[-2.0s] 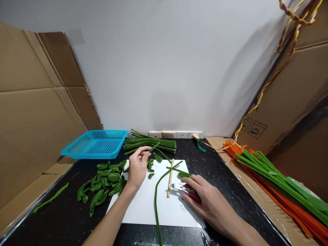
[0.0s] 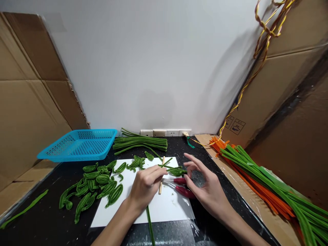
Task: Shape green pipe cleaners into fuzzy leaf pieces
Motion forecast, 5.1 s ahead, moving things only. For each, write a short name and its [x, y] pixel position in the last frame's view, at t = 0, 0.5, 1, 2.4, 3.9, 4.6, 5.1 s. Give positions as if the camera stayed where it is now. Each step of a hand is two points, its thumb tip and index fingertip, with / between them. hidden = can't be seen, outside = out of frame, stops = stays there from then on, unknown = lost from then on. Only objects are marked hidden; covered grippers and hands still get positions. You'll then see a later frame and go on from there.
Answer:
short green pipe cleaner piece: [165, 171] hidden hidden [178, 174] [179, 181] [178, 179] [178, 176]
left hand: [160, 174]/[169, 176] [162, 174]/[171, 173] [163, 175]/[170, 174] [174, 176]/[179, 176] [181, 179]/[182, 176] [181, 182]/[177, 176] [182, 179]/[177, 176]
right hand: [187, 174]/[185, 154] [185, 179]/[187, 152] [185, 173]/[184, 175] [182, 177]/[178, 177] [184, 188]/[178, 189] [182, 184]/[178, 183] [181, 182]/[178, 183]

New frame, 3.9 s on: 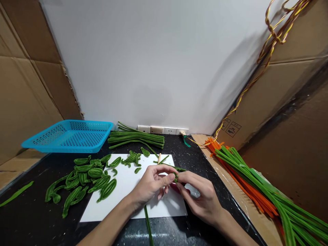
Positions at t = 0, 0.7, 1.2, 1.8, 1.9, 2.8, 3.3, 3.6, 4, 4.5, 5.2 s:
short green pipe cleaner piece: [176, 178] [174, 176] [175, 174] stops
right hand: [180, 185]/[174, 187] [178, 181]/[174, 180] [177, 179]/[175, 180] [178, 181]/[175, 182] [178, 182]/[174, 181] [180, 177]/[177, 171] [181, 176]/[177, 173] [182, 176]/[176, 175] stops

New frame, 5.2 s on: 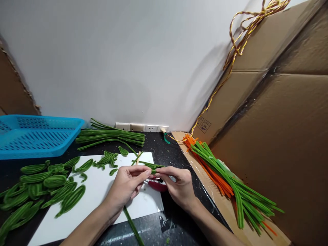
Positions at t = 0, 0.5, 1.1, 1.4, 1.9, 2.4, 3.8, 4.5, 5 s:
left hand: [156, 171]/[153, 170] [154, 170]/[153, 170] [152, 165]/[152, 170] [152, 164]/[152, 172] [156, 174]/[151, 177] [151, 164]/[149, 174] [155, 171]/[152, 175] [156, 169]/[150, 175] [152, 167]/[148, 173]
right hand: [158, 173]/[155, 173] [157, 173]/[155, 173] [157, 172]/[154, 171] [157, 172]/[155, 171] [158, 172]/[154, 173] [159, 170]/[155, 169] [156, 167]/[158, 173] [152, 173]/[153, 184] [152, 173]/[151, 185]

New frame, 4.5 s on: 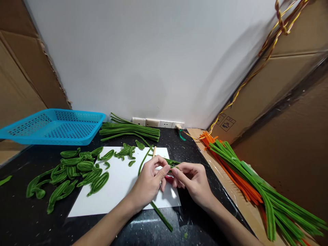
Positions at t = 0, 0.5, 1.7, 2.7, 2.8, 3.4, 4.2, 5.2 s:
left hand: [175, 165]/[168, 170] [171, 163]/[166, 168] [174, 168]/[169, 165] [173, 168]/[171, 159] [173, 169]/[172, 162] [175, 169]/[172, 167] [173, 168]/[172, 162] [172, 165]/[170, 164]
right hand: [171, 169]/[171, 180] [171, 169]/[169, 180] [173, 163]/[174, 171] [172, 168]/[171, 167] [173, 168]/[171, 167] [173, 169]/[171, 169] [172, 168]/[170, 166] [176, 170]/[171, 171]

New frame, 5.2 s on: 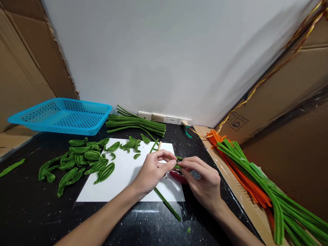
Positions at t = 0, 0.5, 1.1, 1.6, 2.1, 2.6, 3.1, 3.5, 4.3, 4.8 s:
left hand: [180, 161]/[177, 160] [181, 161]/[176, 169] [179, 161]/[173, 167] [180, 161]/[174, 166] [181, 164]/[178, 167] [176, 167]/[179, 171] [176, 169]/[180, 171] [181, 164]/[177, 166] [183, 163]/[176, 169] [178, 167]/[178, 173]

